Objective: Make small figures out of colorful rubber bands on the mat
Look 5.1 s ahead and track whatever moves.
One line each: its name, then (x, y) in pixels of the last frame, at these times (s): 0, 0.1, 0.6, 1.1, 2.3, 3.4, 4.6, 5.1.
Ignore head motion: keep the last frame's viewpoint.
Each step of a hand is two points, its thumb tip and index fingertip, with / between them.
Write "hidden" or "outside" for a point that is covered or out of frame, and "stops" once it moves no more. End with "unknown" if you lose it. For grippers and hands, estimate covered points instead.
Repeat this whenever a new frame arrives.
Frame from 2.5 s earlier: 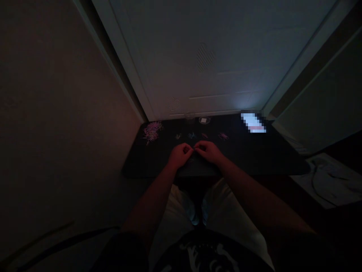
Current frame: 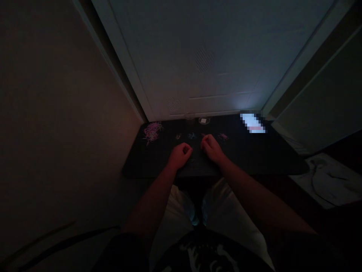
small red rubber band: (203, 138) (194, 147) (200, 139) (203, 137) stops
left hand: (192, 150)/(191, 151) (192, 150)/(191, 151) (192, 151)/(190, 152) (192, 151)/(191, 152) (181, 143)/(182, 146) unknown

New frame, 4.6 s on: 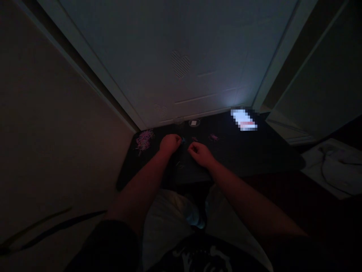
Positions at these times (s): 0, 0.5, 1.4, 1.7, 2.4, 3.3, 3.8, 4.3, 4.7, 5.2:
left hand: (181, 141)/(181, 141) (172, 150)/(172, 149) (178, 159)/(179, 161) (182, 156)/(182, 157) (181, 156)/(182, 156) (182, 158)/(183, 158) (183, 160)/(183, 159) (183, 160)/(183, 160) (182, 160)/(182, 161) (182, 159)/(183, 157)
right hand: (189, 151)/(189, 152) (189, 151)/(189, 152) (188, 155)/(187, 155) (188, 157)/(185, 155) (188, 156)/(187, 156) (188, 157)/(187, 158) (187, 158)/(187, 158) (187, 157)/(187, 157) stops

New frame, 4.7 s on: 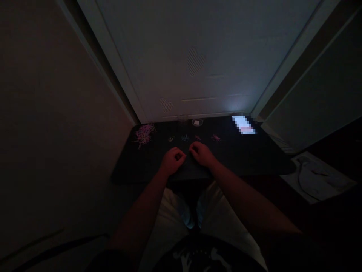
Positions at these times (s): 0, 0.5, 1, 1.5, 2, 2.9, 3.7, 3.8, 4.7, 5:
small yellowish rubber band: (186, 155) (187, 152) (187, 153) (186, 152) (187, 152) (187, 153) (186, 153) (186, 152) (166, 139) (169, 139)
left hand: (184, 156)/(185, 158) (184, 155)/(185, 154) (186, 156)/(186, 154) (184, 155)/(185, 155) (184, 155)/(184, 154) (184, 155)/(184, 156) (183, 155)/(183, 155) (182, 155)/(182, 155) (166, 139)/(165, 140) (168, 140)/(168, 141)

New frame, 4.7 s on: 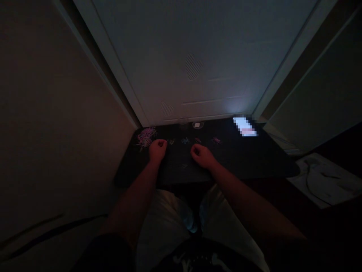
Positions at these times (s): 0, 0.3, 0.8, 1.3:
left hand: (167, 142)/(166, 143) (169, 143)/(169, 144) (171, 148)/(171, 141) (177, 157)/(178, 154)

